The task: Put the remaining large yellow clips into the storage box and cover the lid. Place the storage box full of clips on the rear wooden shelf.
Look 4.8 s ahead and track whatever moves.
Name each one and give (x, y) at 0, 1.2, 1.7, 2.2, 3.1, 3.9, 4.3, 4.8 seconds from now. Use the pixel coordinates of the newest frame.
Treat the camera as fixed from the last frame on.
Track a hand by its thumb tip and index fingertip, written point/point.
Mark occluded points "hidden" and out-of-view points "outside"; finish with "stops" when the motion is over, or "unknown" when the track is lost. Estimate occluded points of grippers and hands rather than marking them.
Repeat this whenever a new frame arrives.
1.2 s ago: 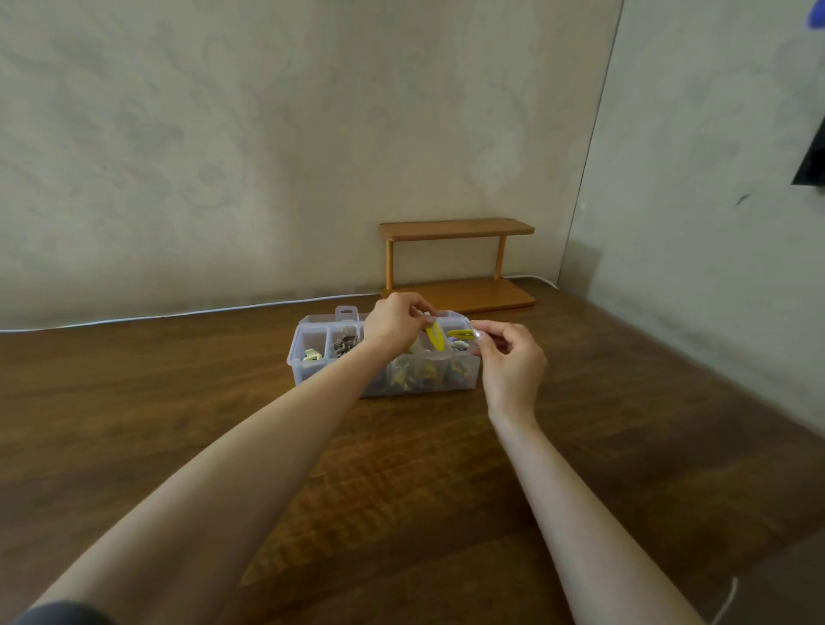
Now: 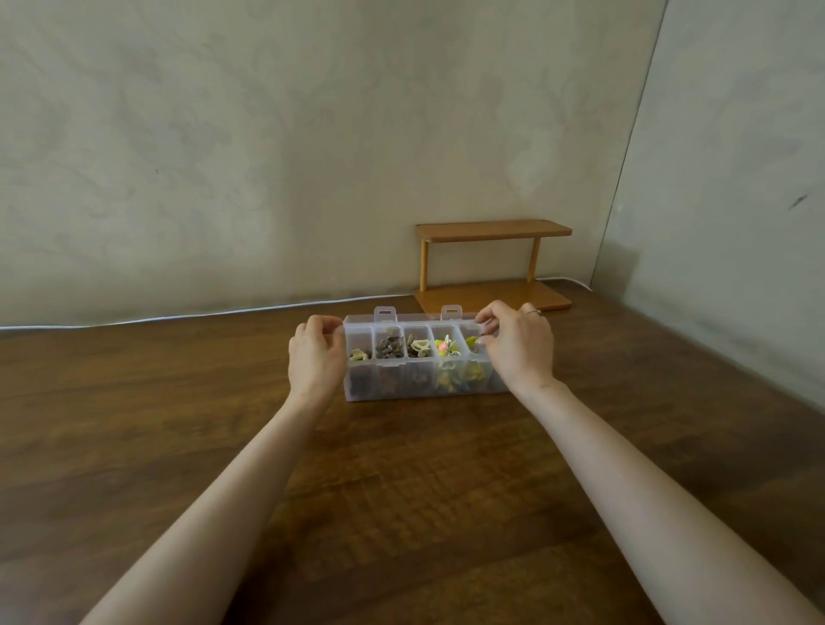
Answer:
clear storage box with yellow handle: (429, 361) (434, 357) (435, 358) (436, 358) (435, 358) (435, 357) (436, 356) (500, 297)
left hand: (337, 326)/(338, 322) (346, 330)/(347, 293) (352, 335)/(351, 313) (350, 330)/(359, 318) (395, 351)/(364, 325) (391, 367)/(362, 327) (395, 367)/(338, 339) (458, 311)/(426, 294)
right hand: (483, 330)/(480, 316) (525, 278)/(494, 284) (514, 329)/(510, 312) (518, 331)/(508, 312) (484, 348)/(495, 331) (480, 359)/(497, 331) (485, 359)/(519, 344) (542, 298)/(558, 282)

